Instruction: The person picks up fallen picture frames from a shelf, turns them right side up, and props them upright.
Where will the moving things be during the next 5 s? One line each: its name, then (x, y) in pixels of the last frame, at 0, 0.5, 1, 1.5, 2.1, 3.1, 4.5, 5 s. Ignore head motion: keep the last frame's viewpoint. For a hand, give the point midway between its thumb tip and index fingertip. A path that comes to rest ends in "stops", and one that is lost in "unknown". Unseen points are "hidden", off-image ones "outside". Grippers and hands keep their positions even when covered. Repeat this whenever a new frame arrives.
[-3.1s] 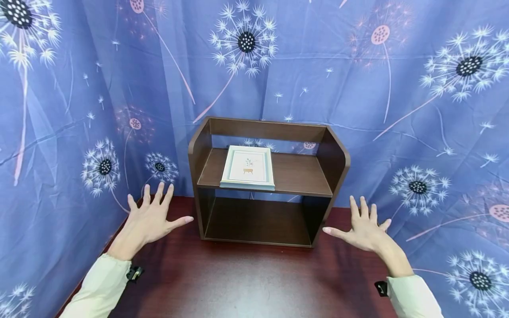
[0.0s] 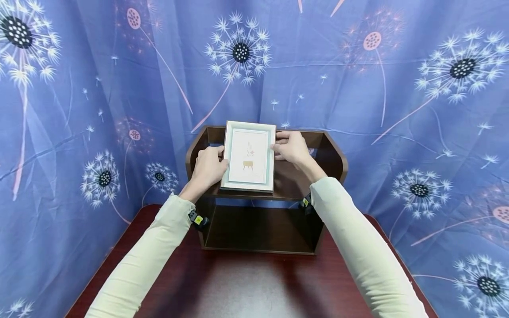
left hand: (230, 154) (228, 148) (227, 154) (226, 157) (228, 152) (242, 144) (252, 134) (252, 133)
right hand: (275, 141) (273, 133) (275, 139) (274, 148) (273, 165) (246, 173) (256, 164) (254, 164)

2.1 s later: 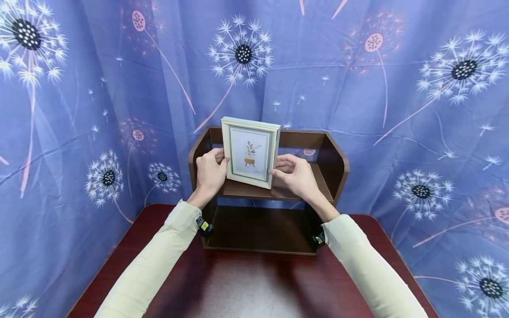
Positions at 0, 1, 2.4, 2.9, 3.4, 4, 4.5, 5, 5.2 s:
pale green picture frame: (250, 153) (245, 154) (246, 155) (245, 155) (252, 155) (268, 159) stops
left hand: (231, 152) (244, 145) (254, 134) (254, 134) (266, 133) (295, 140) (297, 137) (265, 130) (259, 140)
right hand: (275, 165) (248, 173) (258, 164) (255, 165) (270, 163) (283, 171) (282, 171) (295, 146) (294, 137)

